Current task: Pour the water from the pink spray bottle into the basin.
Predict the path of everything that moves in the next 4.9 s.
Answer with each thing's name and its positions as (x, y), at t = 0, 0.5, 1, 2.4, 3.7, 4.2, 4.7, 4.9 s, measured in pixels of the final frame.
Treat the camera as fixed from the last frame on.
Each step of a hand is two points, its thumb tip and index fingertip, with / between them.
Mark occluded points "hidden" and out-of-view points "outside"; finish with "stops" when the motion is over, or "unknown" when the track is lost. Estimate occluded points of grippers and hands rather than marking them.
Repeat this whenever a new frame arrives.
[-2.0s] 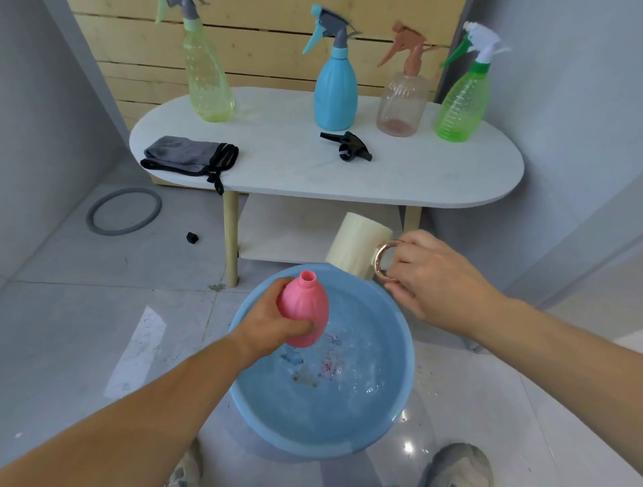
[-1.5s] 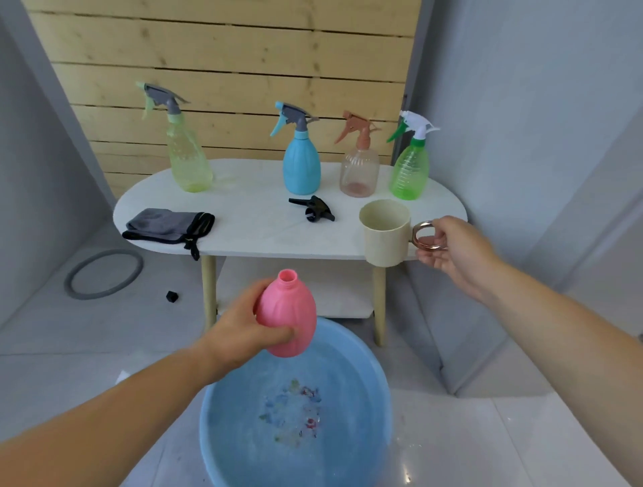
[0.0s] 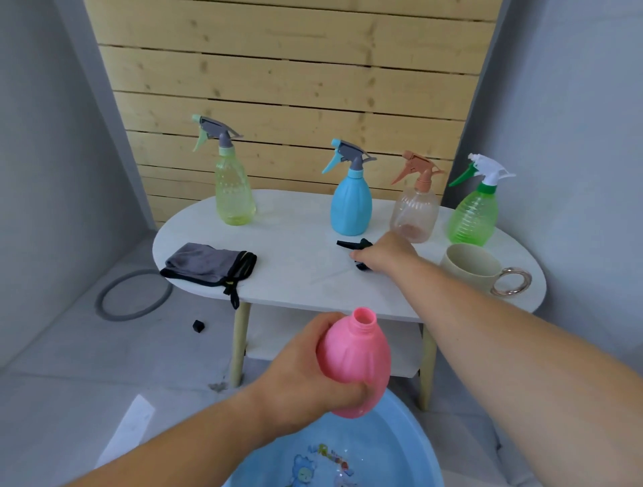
pink spray bottle: (356, 362) (331, 359) (355, 383) (364, 383) (364, 372) (367, 380) (363, 376) (361, 376)
black trigger spray head: (361, 250) (390, 189) (424, 172) (364, 282) (370, 268) (380, 273) (394, 262) (388, 270)
left hand: (361, 395)/(358, 326) (341, 392)/(332, 324) (369, 423)/(358, 345) (391, 398)/(366, 333) (383, 392)/(373, 321) (378, 401)/(377, 333) (371, 392)/(370, 323) (374, 395)/(368, 322)
right hand: (350, 254)/(374, 255) (375, 210)/(391, 199) (407, 224)/(442, 157) (367, 319)/(361, 280) (372, 305)/(357, 256) (382, 310)/(357, 245) (393, 290)/(370, 226) (391, 295)/(363, 231)

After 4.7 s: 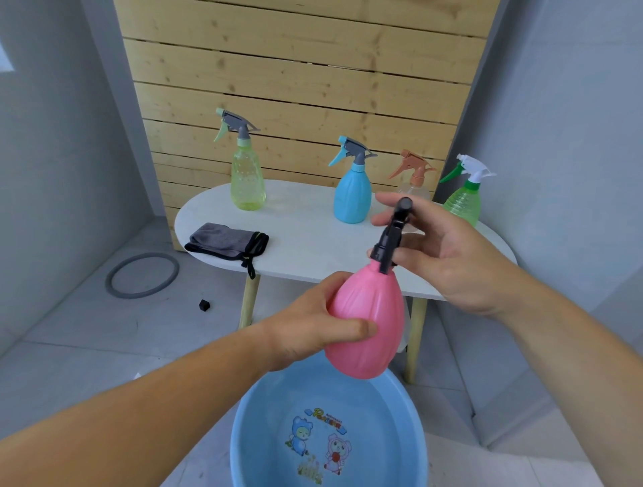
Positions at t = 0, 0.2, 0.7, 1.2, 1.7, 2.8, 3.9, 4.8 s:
pink spray bottle: (366, 321) (364, 321) (366, 324) (366, 319) (364, 319) (363, 317) (374, 316) (342, 225)
black trigger spray head: (393, 232) (389, 238) (389, 248) (385, 229) (392, 239) (411, 243) (429, 224) (342, 139)
left hand: (372, 330)/(371, 284) (374, 331)/(370, 284) (373, 333)/(371, 287) (375, 330)/(365, 284) (375, 329)/(361, 283) (376, 326)/(360, 278) (370, 316)/(374, 280) (356, 251)/(333, 209)
right hand: (391, 253)/(376, 203) (390, 258)/(371, 206) (387, 265)/(363, 214) (370, 255)/(365, 218) (369, 257)/(374, 204) (367, 263)/(385, 239) (416, 239)/(389, 202) (352, 170)/(376, 149)

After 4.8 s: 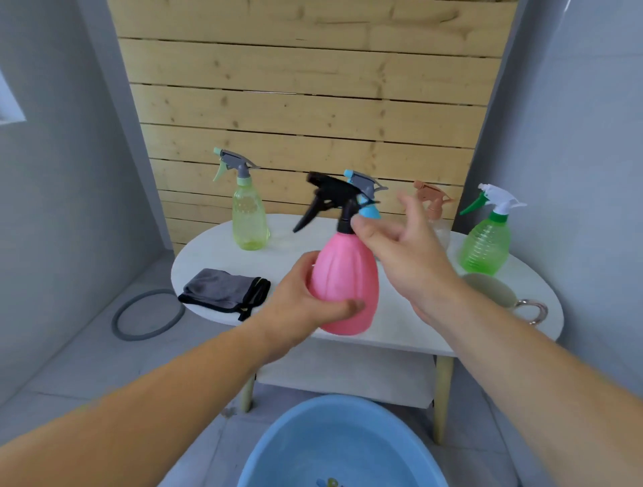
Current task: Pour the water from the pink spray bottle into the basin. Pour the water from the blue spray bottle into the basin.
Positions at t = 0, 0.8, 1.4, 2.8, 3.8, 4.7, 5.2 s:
pink spray bottle: (346, 282) (305, 227) stops
black trigger spray head: (334, 196) (297, 179) stops
blue spray bottle: (369, 210) (369, 210) (369, 210) (398, 323) (406, 413) (351, 421) (339, 406)
blue and grey spray head: (363, 184) (363, 184) (363, 184) (419, 219) (409, 268) (486, 234) (387, 291)
left hand: (363, 309)/(337, 256) (304, 241)/(301, 211) (305, 239)/(279, 212) (422, 358)/(378, 266) (439, 443)/(401, 360) (369, 412)/(353, 383) (358, 401)/(340, 368)
right hand: (355, 216)/(383, 189) (311, 228)/(319, 209) (325, 229)/(330, 220) (409, 258)/(412, 253) (407, 309)/(402, 310) (453, 251)/(488, 236) (378, 292)/(393, 298)

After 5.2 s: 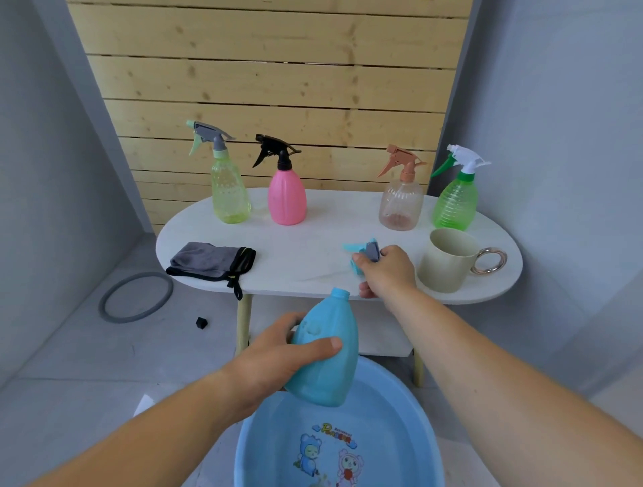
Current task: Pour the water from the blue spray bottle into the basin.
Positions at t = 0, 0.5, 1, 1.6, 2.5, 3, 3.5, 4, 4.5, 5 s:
cream mug with ring handle: (447, 260) (447, 260) (446, 261) (407, 318) (378, 449) (378, 443) (367, 439) (352, 368) (379, 298) (376, 291)
blue spray bottle: (325, 348) (330, 345) (366, 354) (343, 366) (337, 402) (332, 398) (328, 389) (291, 355) (308, 363) (325, 369)
left hand: (341, 343)/(325, 321) (349, 342)/(331, 316) (382, 354)/(368, 324) (363, 375)/(347, 333) (349, 417)/(338, 371) (346, 411)/(333, 365) (341, 403)/(329, 358) (309, 380)/(300, 319) (321, 391)/(316, 329) (337, 399)/(331, 333)
right hand: (358, 253)/(373, 258) (398, 221)/(397, 221) (492, 264)/(493, 242) (459, 318)/(460, 333) (393, 441)/(400, 457) (391, 439)/(396, 455) (386, 435)/(392, 453) (400, 374)/(399, 399) (450, 308)/(445, 340) (450, 300)/(444, 332)

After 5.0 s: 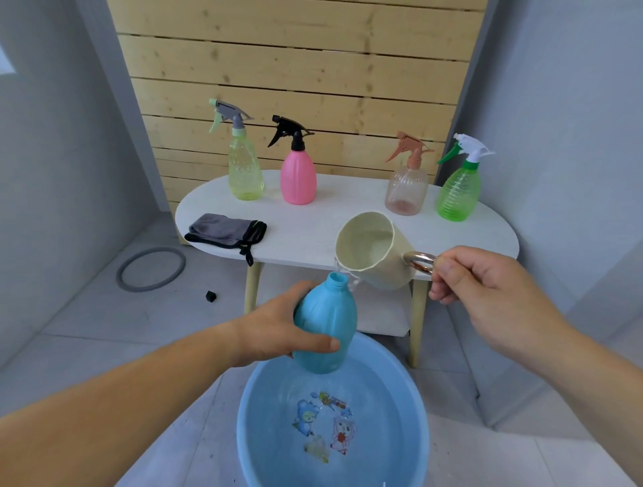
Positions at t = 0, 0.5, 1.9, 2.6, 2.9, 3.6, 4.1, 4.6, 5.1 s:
cream mug with ring handle: (375, 251) (375, 248) (382, 240) (383, 237) (383, 233) (371, 226) (364, 292) (363, 394) (360, 417)
blue spray bottle: (325, 323) (325, 324) (324, 326) (325, 328) (324, 329) (324, 331) (312, 328) (326, 343) (336, 342)
left hand: (334, 347)/(333, 294) (334, 346)/(331, 294) (333, 348)/(331, 296) (333, 350)/(332, 299) (333, 351)/(330, 299) (333, 352)/(332, 300) (322, 352)/(320, 301) (338, 365)/(331, 316) (345, 362)/(340, 315)
right hand: (440, 260)/(432, 287) (436, 259)/(432, 280) (439, 263)/(432, 278) (435, 261)/(426, 273) (435, 259)/(425, 269) (423, 277)/(421, 278) (416, 290)/(412, 318) (378, 390)/(379, 404) (383, 406)/(381, 419)

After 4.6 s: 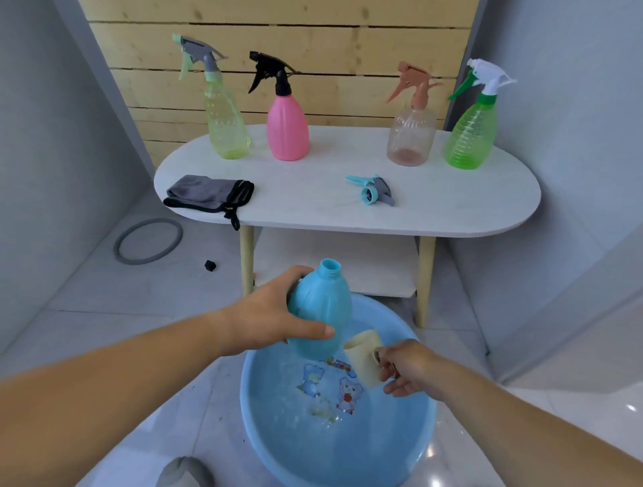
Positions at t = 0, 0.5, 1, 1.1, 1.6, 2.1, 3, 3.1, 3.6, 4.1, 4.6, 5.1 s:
cream mug with ring handle: (366, 358) (365, 380) (367, 382) (364, 379) (364, 325) (376, 246) (377, 205) (377, 206) (376, 199) (385, 192) (389, 188) (387, 185)
blue spray bottle: (320, 310) (333, 308) (328, 306) (324, 305) (306, 287) (304, 283) (320, 290) (321, 291) (320, 293) (321, 296) stops
left hand: (333, 334)/(326, 280) (342, 329)/(337, 279) (338, 326)/(332, 275) (334, 324)/(328, 274) (318, 312)/(310, 258) (317, 309)/(309, 251) (333, 315)/(327, 256) (332, 316)/(327, 258) (332, 320)/(328, 260) (336, 322)/(330, 261) stops
right hand: (382, 354)/(383, 367) (388, 368)/(386, 382) (386, 371)/(386, 387) (385, 372)/(385, 386) (400, 326)/(401, 347) (452, 254)/(446, 284) (455, 219)/(448, 247) (452, 222)/(446, 249) (452, 214)/(443, 238) (461, 219)/(450, 240) (464, 214)/(450, 233) (461, 218)/(449, 233)

